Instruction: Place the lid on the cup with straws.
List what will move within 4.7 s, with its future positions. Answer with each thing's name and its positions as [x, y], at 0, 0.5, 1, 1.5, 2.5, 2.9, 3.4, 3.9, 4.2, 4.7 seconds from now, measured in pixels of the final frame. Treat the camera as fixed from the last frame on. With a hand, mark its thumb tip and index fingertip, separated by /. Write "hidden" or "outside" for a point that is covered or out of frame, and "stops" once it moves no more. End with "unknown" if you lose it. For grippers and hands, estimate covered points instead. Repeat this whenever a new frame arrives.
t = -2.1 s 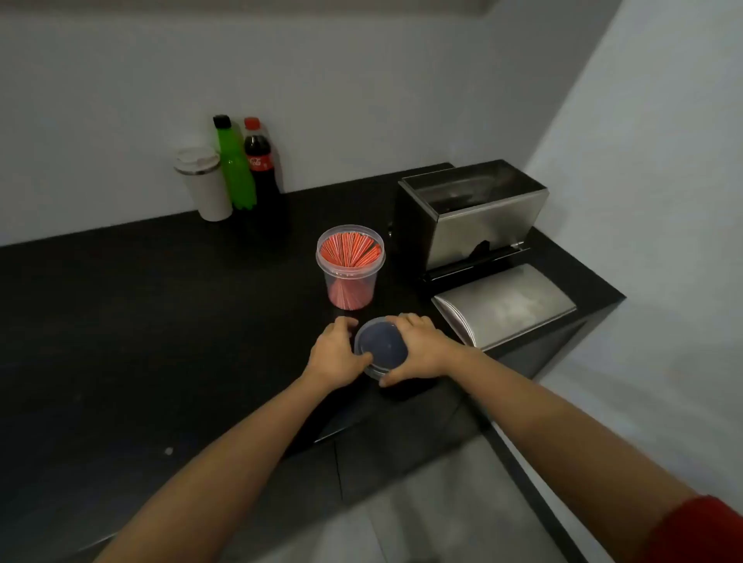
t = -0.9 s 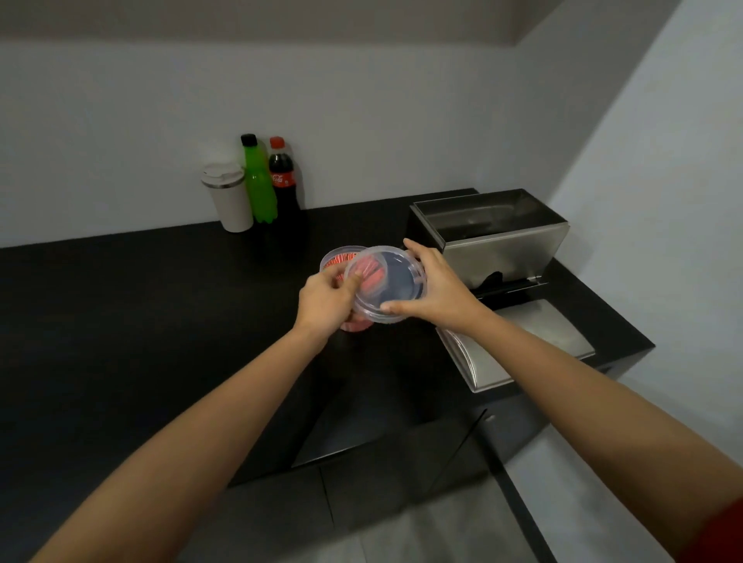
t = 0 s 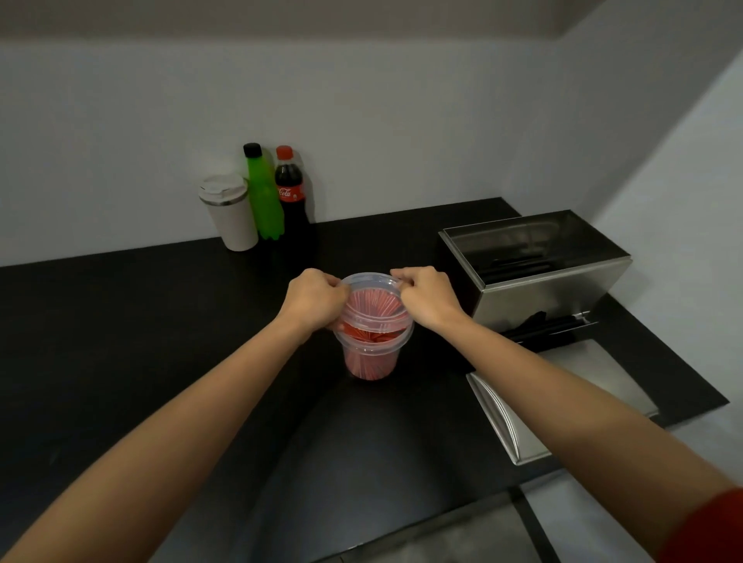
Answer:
clear round plastic lid: [373, 302] [372, 308] [372, 308] [372, 309] [374, 317] [375, 311] [374, 311] [375, 305] [376, 306] [370, 302]
left hand: [348, 284]/[345, 281] [344, 293]/[343, 285] [342, 296]/[344, 285] [341, 294]/[343, 284] [366, 272]/[357, 302] [358, 270]/[356, 291] [355, 283]/[352, 301] [387, 337]/[347, 277] [389, 337]/[361, 282] [380, 334]/[349, 285]
right hand: [401, 283]/[393, 267] [397, 290]/[388, 271] [398, 290]/[387, 271] [399, 292]/[389, 270] [371, 270]/[380, 305] [385, 262]/[391, 292] [398, 269]/[395, 300] [389, 285]/[388, 263] stops

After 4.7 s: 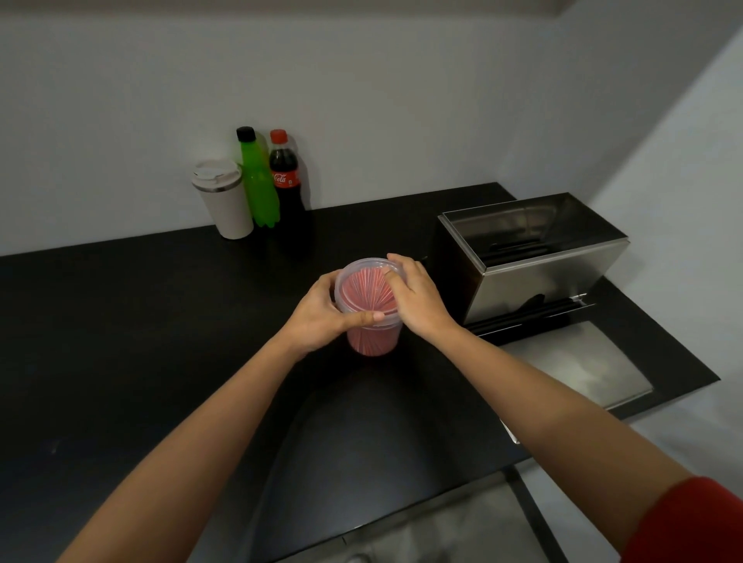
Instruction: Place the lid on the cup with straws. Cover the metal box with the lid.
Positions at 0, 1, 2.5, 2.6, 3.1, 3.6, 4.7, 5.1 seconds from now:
curved steel lid: [569, 369] [569, 369] [563, 376] [563, 377] [572, 377] [580, 381] [626, 311] [577, 233]
left hand: [382, 319]/[349, 271] [471, 323]/[451, 280] [540, 401]/[484, 346] [542, 405]/[486, 349] [543, 403]/[490, 347] [540, 388]/[489, 345] [573, 289]/[515, 258] [503, 207]/[471, 205]
right hand: [387, 266]/[388, 249] [488, 306]/[490, 286] [600, 346]/[619, 343] [601, 342]/[616, 348] [619, 333]/[619, 349] [642, 350]/[621, 360] [696, 271]/[666, 277] [628, 207]/[625, 209]

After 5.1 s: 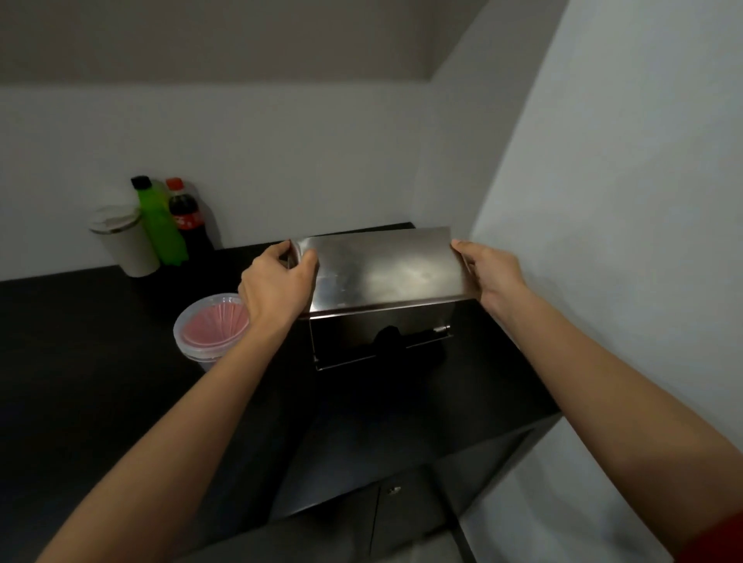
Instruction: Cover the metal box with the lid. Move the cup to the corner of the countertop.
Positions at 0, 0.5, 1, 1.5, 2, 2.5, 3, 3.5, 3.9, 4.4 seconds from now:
curved steel lid: [385, 269] [383, 260] [382, 264] [379, 262] [378, 267] [378, 268] [377, 268] [366, 268] [382, 266] [382, 266]
left hand: [309, 246]/[295, 245] [319, 243]/[315, 265] [325, 245]/[313, 264] [317, 245]/[308, 269] [316, 251]/[303, 278] [317, 253]/[304, 279] [316, 249]/[300, 260] [312, 250]/[287, 240] [264, 274]/[239, 252] [196, 307]/[168, 278]
right hand: [445, 245]/[448, 247] [438, 226]/[438, 231] [437, 234]/[437, 240] [433, 231]/[433, 237] [432, 236]/[432, 240] [435, 238]/[436, 240] [435, 237]/[436, 237] [407, 242]/[408, 234] [347, 271]/[348, 257] [223, 292]/[229, 262]

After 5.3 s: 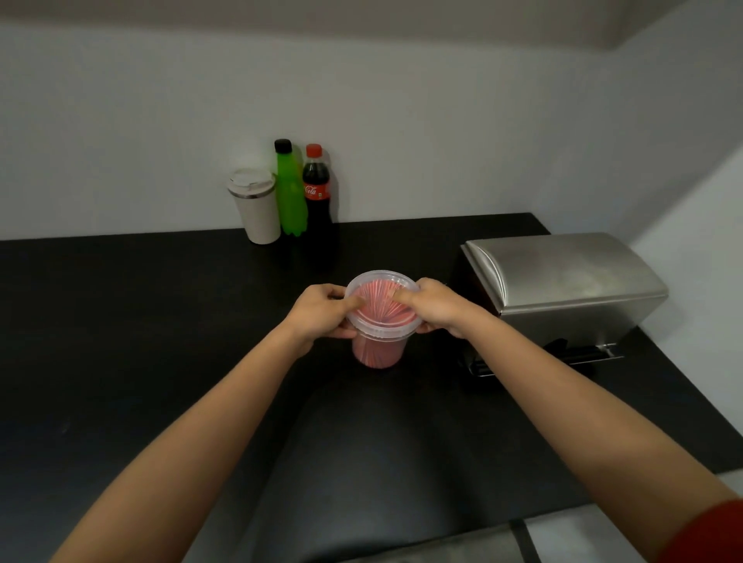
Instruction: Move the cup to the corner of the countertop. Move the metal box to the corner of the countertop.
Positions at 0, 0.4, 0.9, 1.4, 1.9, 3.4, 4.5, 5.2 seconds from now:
clear round plastic lid: [383, 302] [369, 264] [366, 206] [366, 182] [371, 187] [375, 189] stops
clear cup with red straws: [381, 333] [371, 292] [368, 225] [365, 199] [371, 204] [373, 211] stops
left hand: [363, 299]/[356, 293] [357, 273]/[348, 264] [363, 220]/[361, 212] [370, 207]/[356, 185] [377, 213]/[359, 191] [380, 231]/[348, 200] [392, 225]/[373, 208] [493, 258]/[468, 234]
right hand: [389, 293]/[394, 304] [373, 263]/[391, 250] [379, 205]/[384, 197] [369, 201]/[375, 178] [371, 207]/[379, 180] [377, 189]/[388, 186] [414, 187]/[429, 177] [523, 218]/[529, 203]

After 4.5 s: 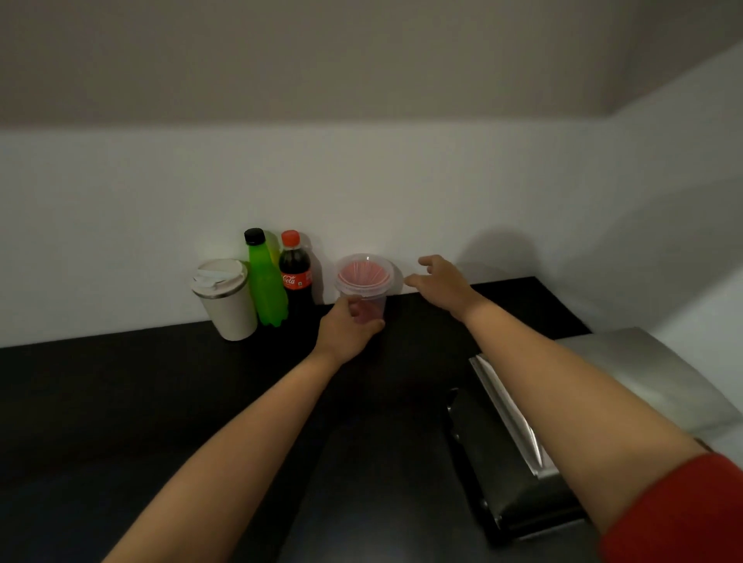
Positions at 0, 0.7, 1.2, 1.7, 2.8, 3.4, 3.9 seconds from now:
curved steel lid: [621, 383] [621, 383] [621, 383] [580, 377] [515, 314] [480, 277] [470, 258]
steel dispenser box: [517, 470] [517, 470] [517, 470] [499, 402] [472, 363] [454, 330] [447, 310]
left hand: [383, 321]/[360, 298] [513, 384]/[476, 344] [561, 419]/[487, 359] [584, 500]/[484, 401] [505, 399]/[435, 336] [461, 339]/[414, 301] [442, 315]/[409, 290]
right hand: [405, 274]/[422, 258] [542, 324]/[544, 300] [625, 361]/[625, 327] [669, 459]/[670, 381] [569, 370]/[575, 342] [526, 324]/[537, 299] [511, 300]/[524, 277]

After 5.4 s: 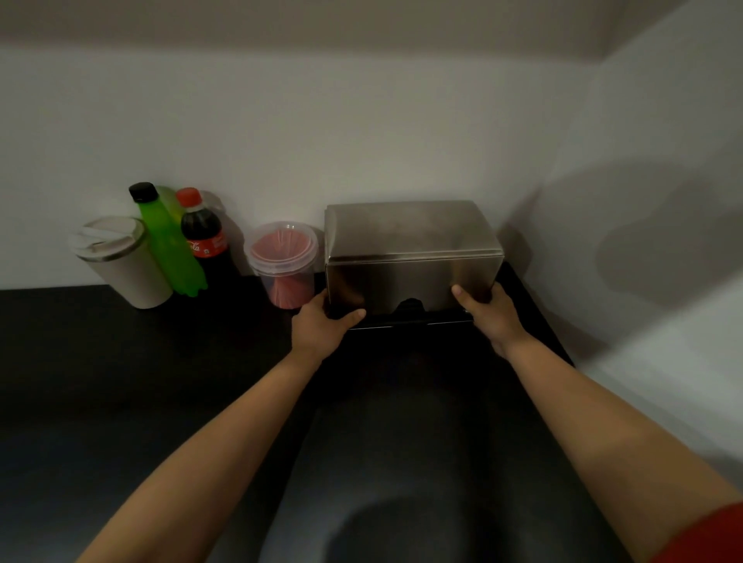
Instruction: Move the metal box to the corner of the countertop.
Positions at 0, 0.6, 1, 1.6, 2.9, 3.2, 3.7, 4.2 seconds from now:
left hand: [361, 309]/[339, 290] [350, 308]/[338, 288] [346, 305]/[338, 287] [346, 305]/[334, 285] [324, 310]/[300, 295] [275, 299]/[246, 288] [253, 253]/[239, 252] [257, 248]/[251, 248]
right hand: [452, 287]/[471, 278] [445, 289]/[468, 277] [444, 287]/[470, 276] [444, 288]/[469, 277] [420, 307]/[454, 299] [331, 318]/[336, 310] [278, 270]/[314, 263] [277, 260]/[305, 248]

